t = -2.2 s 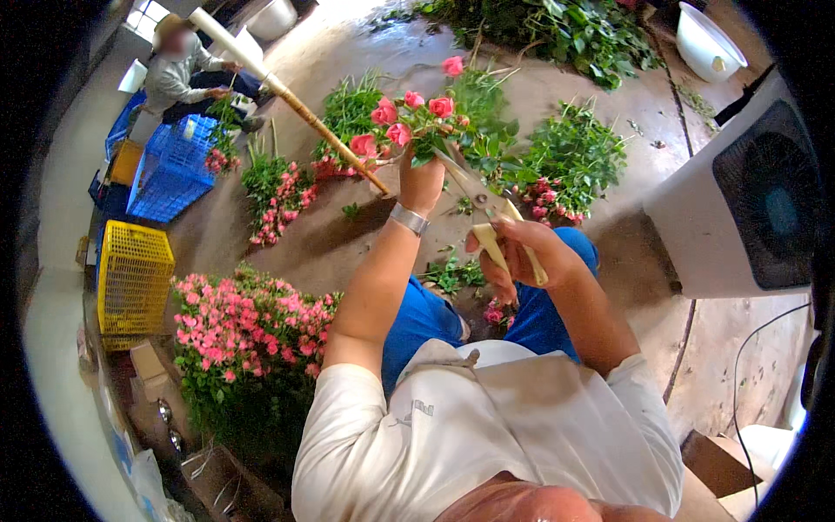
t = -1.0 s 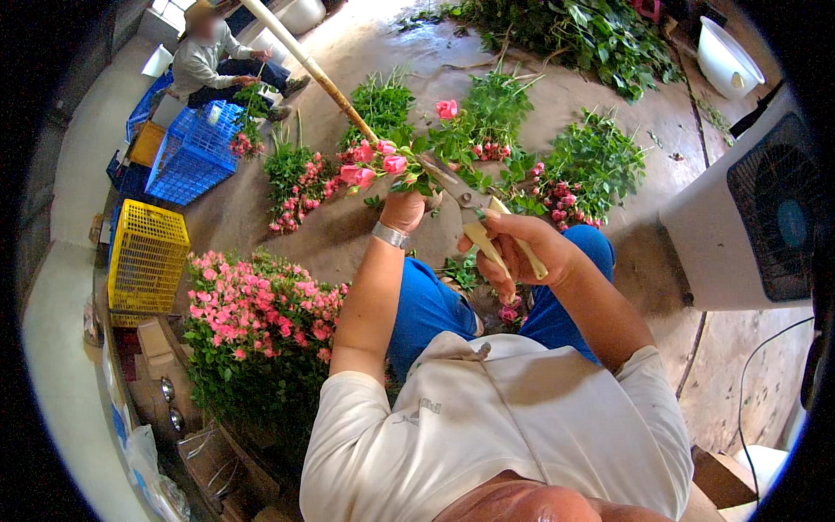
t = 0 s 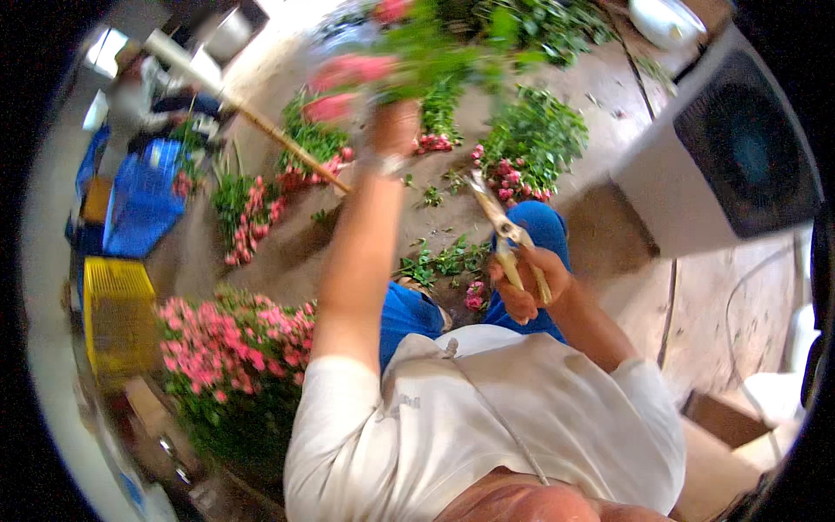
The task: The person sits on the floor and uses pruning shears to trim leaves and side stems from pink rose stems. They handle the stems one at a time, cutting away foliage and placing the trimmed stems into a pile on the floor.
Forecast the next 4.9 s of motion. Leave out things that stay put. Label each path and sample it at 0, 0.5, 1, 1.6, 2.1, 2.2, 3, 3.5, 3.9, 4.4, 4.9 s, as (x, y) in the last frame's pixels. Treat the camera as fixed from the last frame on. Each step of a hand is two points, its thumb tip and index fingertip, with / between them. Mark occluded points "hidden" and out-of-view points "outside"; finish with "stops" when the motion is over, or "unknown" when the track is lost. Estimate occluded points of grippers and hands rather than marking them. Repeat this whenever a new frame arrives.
pruning shears with cream handles: (506, 235) (549, 183) (538, 175) (531, 176) (541, 180) (539, 180) (447, 203) (326, 224) (304, 222) (307, 235) (305, 242)
pink rose stem: hidden hidden hidden (228, 419) (88, 290) (97, 239) (290, 179) (270, 200) (259, 207) (265, 209) (269, 215)
left hand: (420, 92)/(423, 77) (295, 352)/(297, 347) (312, 406)/(299, 394) (232, 428)/(217, 417) (71, 285)/(79, 258) (99, 242)/(110, 216) (322, 204)/(326, 202) (310, 221)/(317, 220) (309, 224)/(314, 223) (313, 241)/(311, 237) (309, 241)/(309, 238)
right hand: (528, 245)/(492, 277) (551, 180)/(524, 192) (548, 171)/(521, 181) (541, 173)/(514, 183) (549, 185)/(521, 193) (550, 186)/(520, 196) (460, 203)/(436, 231) (330, 218)/(324, 255) (310, 222)/(306, 255) (316, 230)/(313, 267) (315, 240)/(314, 276)

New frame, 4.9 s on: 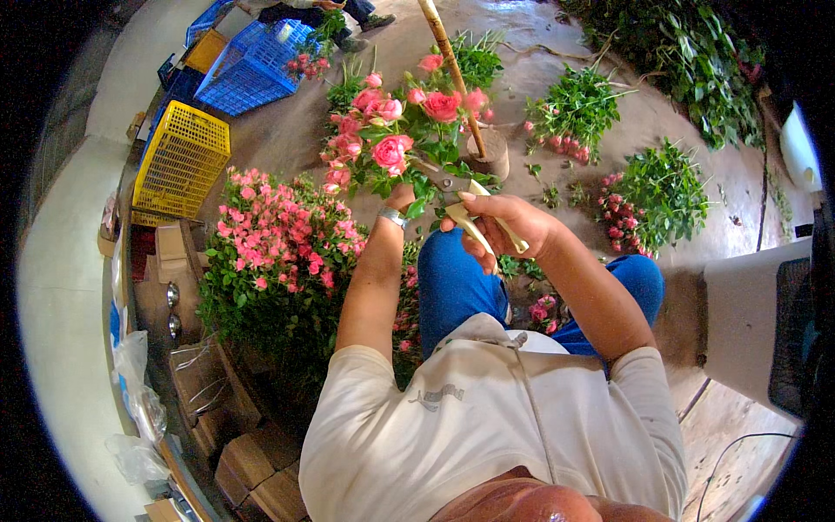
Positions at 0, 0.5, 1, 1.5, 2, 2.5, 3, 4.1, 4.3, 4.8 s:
pruning shears with cream handles: (457, 191) (498, 200) (535, 222) (610, 244) (621, 253) (621, 251) (620, 253) (639, 247) (630, 242) (631, 258)
pink rose stem: (398, 138) (432, 137) (443, 130) (485, 140) (499, 143) (496, 141) (387, 115) hidden hidden hidden
left hand: (427, 183)/(428, 180) (451, 181)/(454, 180) (448, 179)/(452, 176) (482, 171)/(485, 166) (493, 169)/(496, 162) (490, 168)/(493, 160) (463, 134)/(457, 115) (325, 334)/(322, 328) (353, 348)/(347, 335) (332, 329)/(327, 318)
right hand: (469, 194)/(448, 228) (512, 201)/(483, 234) (550, 227)/(519, 252) (619, 249)/(587, 260) (629, 259)/(600, 265) (629, 259)/(600, 265) (627, 262)/(597, 267) (647, 252)/(620, 254) (640, 244)/(614, 249) (639, 246)/(614, 247)

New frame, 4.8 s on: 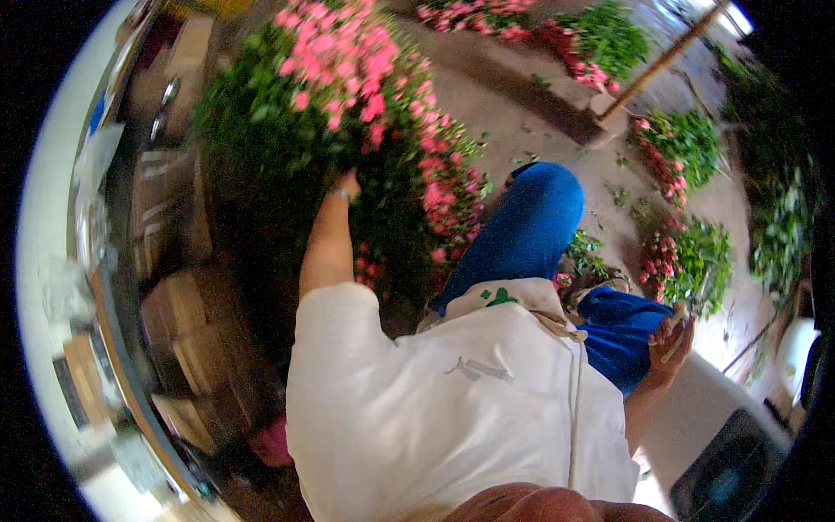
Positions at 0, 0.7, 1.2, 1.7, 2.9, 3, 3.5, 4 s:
pruning shears with cream handles: (681, 313) (705, 309) (711, 327) (711, 315) (691, 215) (691, 205) (667, 178) (676, 182)
pink rose stem: (346, 146) (338, 14) outside (602, 53) (598, 84) (589, 81) (581, 83) (580, 83)
left hand: (337, 190)/(336, 175) (285, 80)/(279, 67) outside (610, 88)/(604, 88) (608, 110)/(607, 102) (602, 110)/(600, 104) (591, 128)/(588, 122) (592, 125)/(584, 130)
right hand: (693, 310)/(676, 294) (707, 321)/(690, 301) (710, 336)/(701, 315) (708, 331)/(696, 308) (699, 228)/(663, 227) (697, 217)/(662, 218) (671, 195)/(641, 204) (684, 194)/(648, 201)

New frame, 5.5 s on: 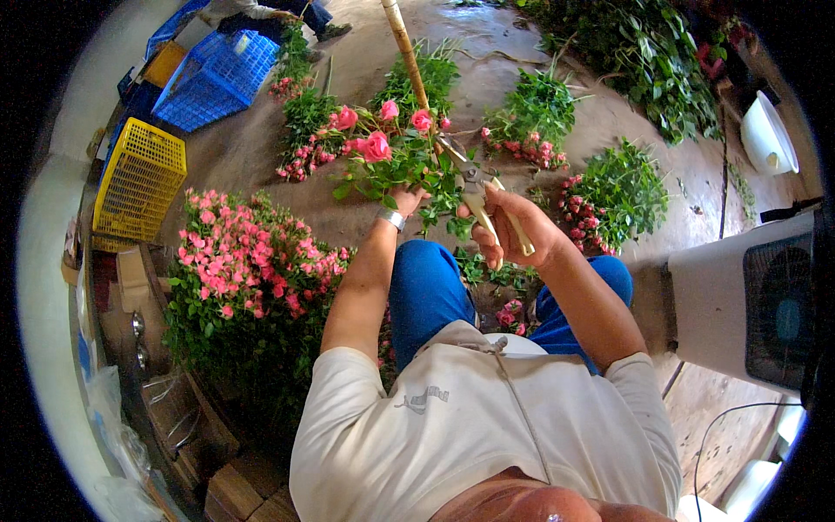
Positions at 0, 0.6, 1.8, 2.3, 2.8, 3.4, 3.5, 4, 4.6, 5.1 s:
pruning shears with cream handles: (476, 183) (465, 192) (593, 260) (598, 251) (601, 248) (620, 273) (619, 266) (627, 221) (625, 222) (626, 228)
pink rose stem: (397, 159) (408, 160) (418, 102) (321, 133) (311, 163) (392, 77) hidden hidden hidden hidden
pink rose stem: hidden hidden hidden hidden hidden hidden hidden hidden (312, 329) (220, 289)
left hand: (428, 185)/(428, 182) (431, 193)/(432, 191) (428, 124)/(419, 127) (345, 155)/(338, 147) (306, 161)/(320, 149) (406, 152)/(396, 150) (408, 201)/(407, 197) (311, 365)/(302, 353) (323, 348)/(310, 343) (210, 313)/(193, 300)
right hand: (492, 183)/(457, 213) (472, 196)/(445, 227) (599, 267)/(574, 274) (607, 256)/(577, 264) (611, 256)/(579, 262) (628, 274)/(601, 275) (626, 272)/(600, 273) (633, 219)/(613, 217) (633, 225)/(613, 222) (634, 231)/(613, 224)

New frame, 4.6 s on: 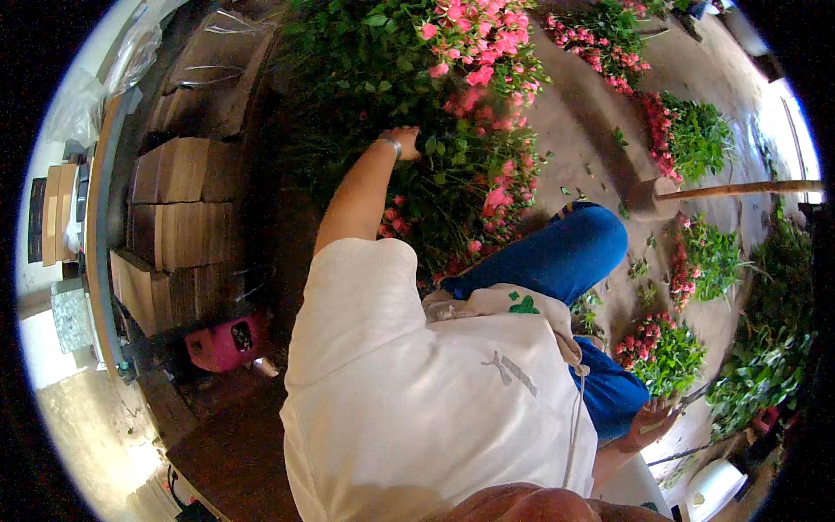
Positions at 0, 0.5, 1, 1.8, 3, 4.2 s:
pruning shears with cream handles: (678, 402) (675, 406) (673, 422) (675, 408) (773, 289) (759, 278)
pink rose stem: (431, 130) (493, 17) (780, 125) (733, 171) (733, 166) (731, 164)
left hand: (420, 154)/(411, 136) (454, 15)/outside unknown
right hand: (678, 410)/(675, 390) (675, 413)/(675, 393) (666, 426)/(669, 404) (670, 415)/(669, 393) (768, 299)/(759, 275) (757, 287)/(738, 264)

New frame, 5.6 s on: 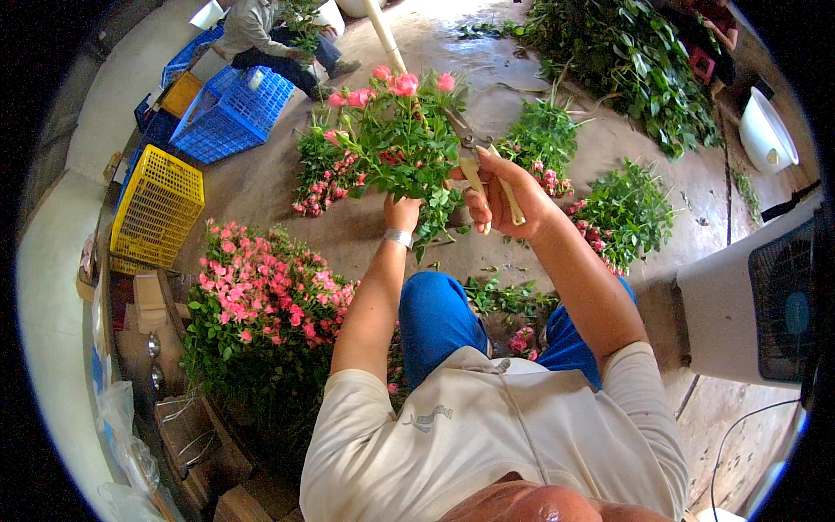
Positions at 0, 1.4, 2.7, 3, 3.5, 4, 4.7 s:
pruning shears with cream handles: (472, 149) (472, 152) (437, 159) (440, 163) (442, 165) (441, 166) (573, 246)
pink rose stem: (402, 138) (406, 148) (371, 165) (369, 165) (371, 174) (368, 182) (237, 246)
left hand: (423, 190)/(413, 180) (425, 191)/(419, 188) (413, 206)/(407, 206) (414, 202)/(412, 198) (416, 205)/(416, 199) (413, 206)/(414, 203) (282, 229)/(293, 230)
right hand: (486, 150)/(454, 176) (484, 151)/(453, 175) (451, 162)/(419, 194) (455, 165)/(426, 200) (456, 167)/(429, 200) (460, 167)/(428, 203) (586, 253)/(556, 269)

